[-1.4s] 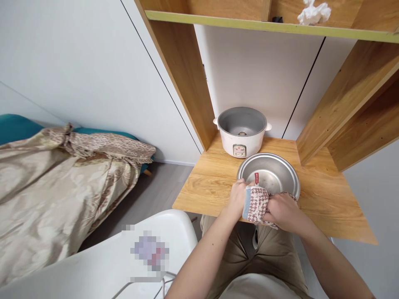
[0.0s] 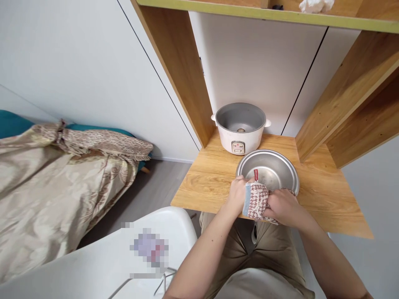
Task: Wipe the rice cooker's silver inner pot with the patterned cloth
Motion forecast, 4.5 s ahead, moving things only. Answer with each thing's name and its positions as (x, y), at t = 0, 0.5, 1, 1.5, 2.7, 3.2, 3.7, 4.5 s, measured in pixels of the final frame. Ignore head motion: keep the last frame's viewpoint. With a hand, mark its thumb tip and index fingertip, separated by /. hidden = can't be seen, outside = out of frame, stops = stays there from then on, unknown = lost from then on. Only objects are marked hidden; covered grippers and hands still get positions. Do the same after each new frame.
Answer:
right hand: (259, 211)/(270, 210) (261, 211)/(272, 209) (262, 210)/(271, 209) (267, 211)/(276, 210) (264, 210)/(274, 209) (265, 210)/(274, 209) (265, 210)/(274, 210) (261, 210)/(271, 209)

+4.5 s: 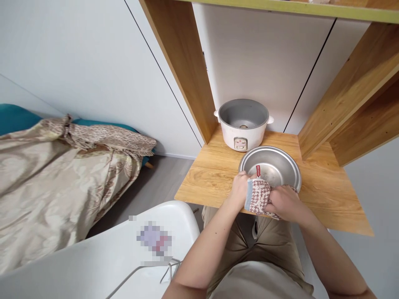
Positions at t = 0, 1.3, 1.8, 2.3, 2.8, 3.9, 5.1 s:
right hand: (262, 205)/(271, 205) (264, 205)/(273, 206) (262, 203)/(272, 205) (261, 203)/(272, 203) (262, 203)/(272, 203) (261, 202)/(269, 202) (265, 198)/(267, 194)

